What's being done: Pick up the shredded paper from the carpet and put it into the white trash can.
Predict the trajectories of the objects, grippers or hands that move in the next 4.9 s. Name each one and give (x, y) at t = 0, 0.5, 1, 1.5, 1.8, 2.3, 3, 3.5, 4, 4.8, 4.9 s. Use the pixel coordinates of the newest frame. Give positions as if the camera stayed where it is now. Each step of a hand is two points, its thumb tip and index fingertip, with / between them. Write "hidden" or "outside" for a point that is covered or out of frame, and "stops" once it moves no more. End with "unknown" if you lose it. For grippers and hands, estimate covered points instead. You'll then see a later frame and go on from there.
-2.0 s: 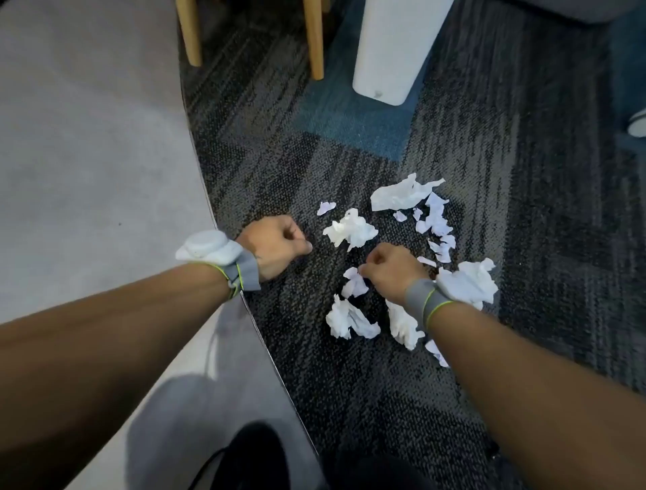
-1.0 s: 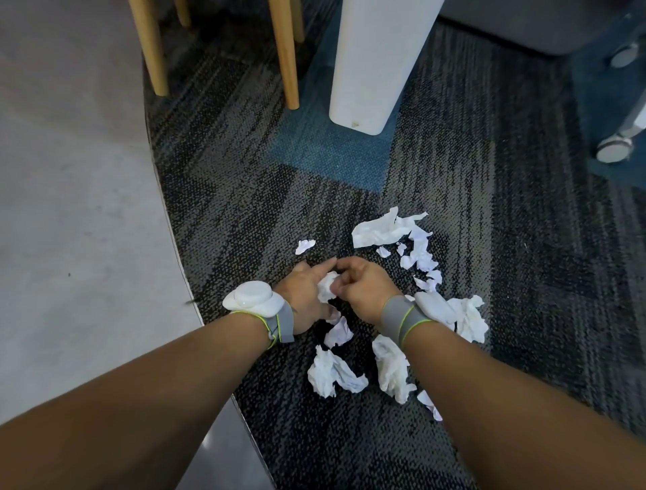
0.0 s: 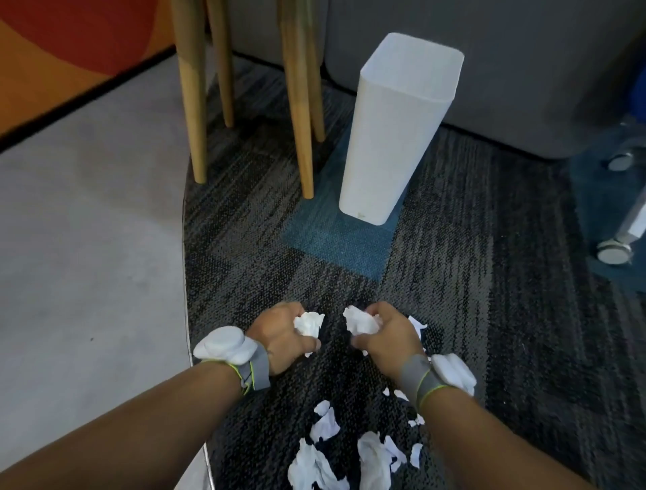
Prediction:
crumpled white tissue: (309, 324) (338, 253) (369, 137) (408, 66) (432, 42) hidden hidden hidden hidden hidden hidden
long crumpled white tissue: (360, 321) (383, 251) (441, 73) hidden hidden hidden hidden hidden hidden hidden hidden
small crumpled paper scrap: (324, 423) (324, 423) (324, 423) (324, 423) (324, 423) (324, 423) (324, 423) (324, 423) (324, 423) (325, 440) (328, 429)
left hand: (321, 342)/(305, 326) (340, 263)/(349, 248) (375, 139)/(371, 134) (403, 81)/(408, 66) (416, 64)/(413, 40) (387, 182)/(386, 177) (312, 347)/(310, 328) (321, 365)/(319, 367) (315, 389)/(322, 397) (322, 436)/(317, 442) (324, 428)/(321, 432)
right hand: (354, 341)/(363, 324) (376, 260)/(378, 263) (431, 96)/(457, 77) (413, 75)/(419, 80) (430, 67)/(445, 49) (404, 183)/(408, 179) (382, 351)/(389, 327) (359, 364)/(359, 364) (346, 424)/(363, 415) (383, 459)/(372, 439) (387, 448)/(377, 435)

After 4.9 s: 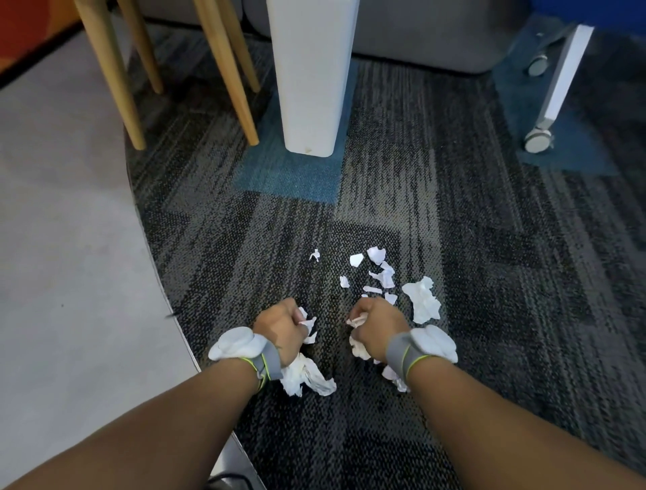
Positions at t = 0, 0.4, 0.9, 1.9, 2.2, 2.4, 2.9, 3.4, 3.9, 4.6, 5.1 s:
wad of white tissue and paper scraps: (357, 337) (334, 296) (317, 289) (321, 235) (323, 198) (320, 179) (292, 126) outside outside hidden hidden
small crumpled paper scrap: (307, 325) (322, 292) hidden hidden hidden hidden hidden hidden hidden hidden hidden
left hand: (303, 325)/(299, 326) (338, 310)/(342, 290) (312, 281)/(306, 281) (344, 245)/(330, 224) (343, 203)/(333, 192) (329, 176)/(329, 168) (304, 121)/(304, 112) outside outside outside (262, 140)/(251, 142)
right hand: (360, 327)/(350, 320) (326, 294)/(332, 285) (335, 259)/(340, 266) (338, 227)/(334, 219) (345, 192)/(336, 183) (343, 172)/(336, 165) (317, 117)/(310, 111) (328, 14)/(323, 8) outside outside (330, 118)/(336, 117)

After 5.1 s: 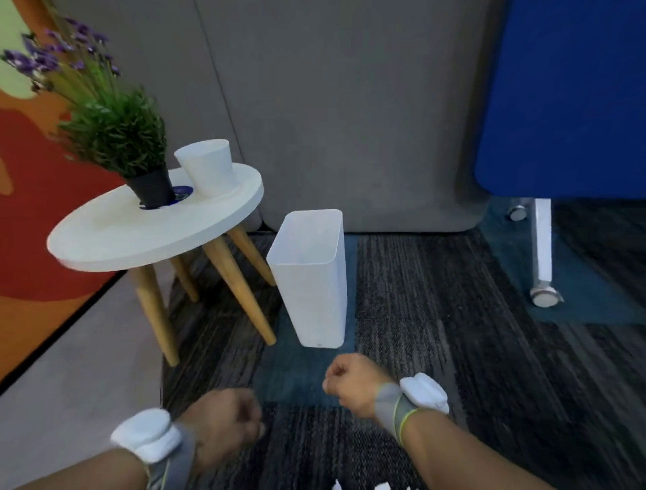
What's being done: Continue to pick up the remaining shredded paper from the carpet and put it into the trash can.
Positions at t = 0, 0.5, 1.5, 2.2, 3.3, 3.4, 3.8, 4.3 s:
left hand: (263, 427)/(256, 420) outside/(305, 488) outside outside outside/(345, 469) outside/(350, 481) outside outside
right hand: (323, 382)/(328, 386) outside outside outside outside outside outside outside

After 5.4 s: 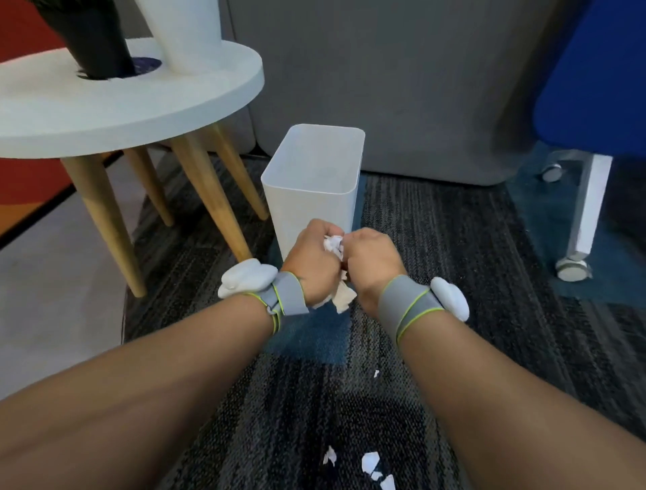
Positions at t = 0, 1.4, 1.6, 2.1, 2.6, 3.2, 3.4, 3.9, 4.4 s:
small white paper shreds: (371, 467) (371, 467) (371, 467) (371, 467) (371, 467) outside outside outside outside
left hand: (332, 255)/(342, 237) (324, 187)/(325, 174) (334, 258)/(333, 254) (327, 464)/(335, 447) (321, 484)/(332, 485) outside outside outside outside
right hand: (345, 250)/(338, 248) (329, 183)/(322, 173) (322, 238)/(322, 243) (355, 463)/(355, 459) outside outside outside outside outside

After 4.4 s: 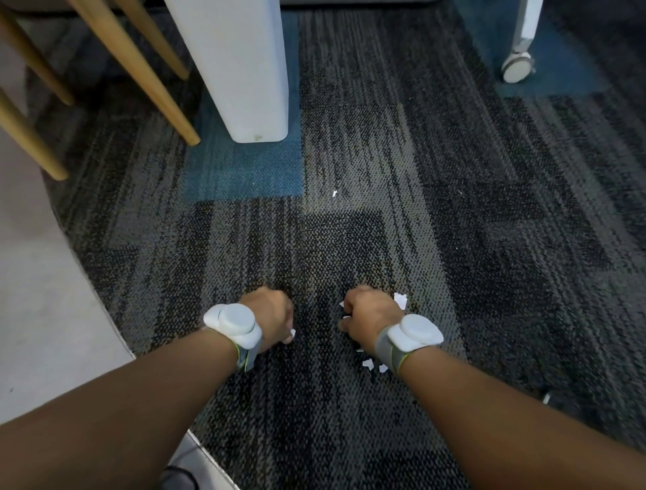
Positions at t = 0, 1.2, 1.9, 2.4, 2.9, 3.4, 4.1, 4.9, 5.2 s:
small white paper shreds: (292, 333) (376, 333) (370, 322) (340, 298) (319, 274) (322, 272) (288, 313) (337, 330) (314, 292)
left hand: (294, 334)/(286, 330) (368, 318)/(368, 313) (375, 324)/(374, 314) (359, 295)/(339, 308) (326, 268)/(321, 285) (323, 267)/(321, 281) (309, 328)/(298, 323) (343, 304)/(349, 320) (324, 289)/(331, 302)
right hand: (342, 317)/(349, 308) (392, 327)/(390, 322) (376, 314)/(372, 319) (406, 273)/(406, 273) (329, 226)/(330, 230) (334, 194)/(339, 197) (363, 303)/(360, 299) (342, 319)/(345, 323) (332, 312)/(327, 311)

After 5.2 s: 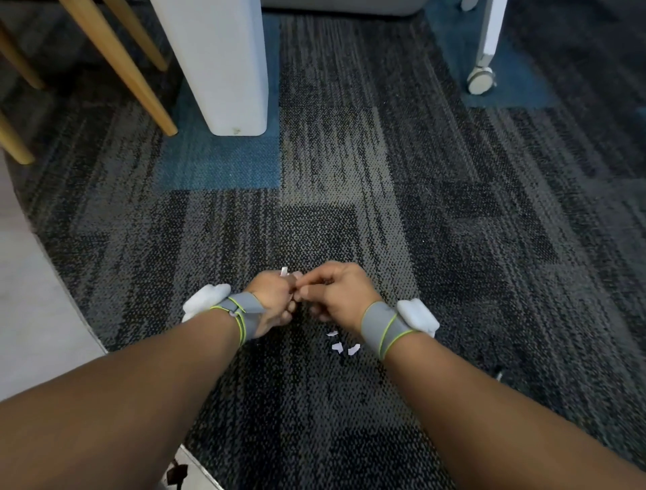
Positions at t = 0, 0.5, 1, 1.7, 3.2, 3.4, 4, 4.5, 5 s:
small white paper shreds: (287, 277) (259, 306) (281, 314) (338, 334) (276, 66) outside outside hidden hidden
left hand: (297, 275)/(303, 286) (272, 314)/(261, 305) (287, 319)/(276, 319) (347, 343)/(338, 324) (284, 64)/(276, 72) outside outside outside outside
right hand: (303, 295)/(299, 293) (331, 313)/(324, 309) (331, 330)/(335, 328) (364, 313)/(358, 308) (292, 73)/(286, 73) outside outside outside outside

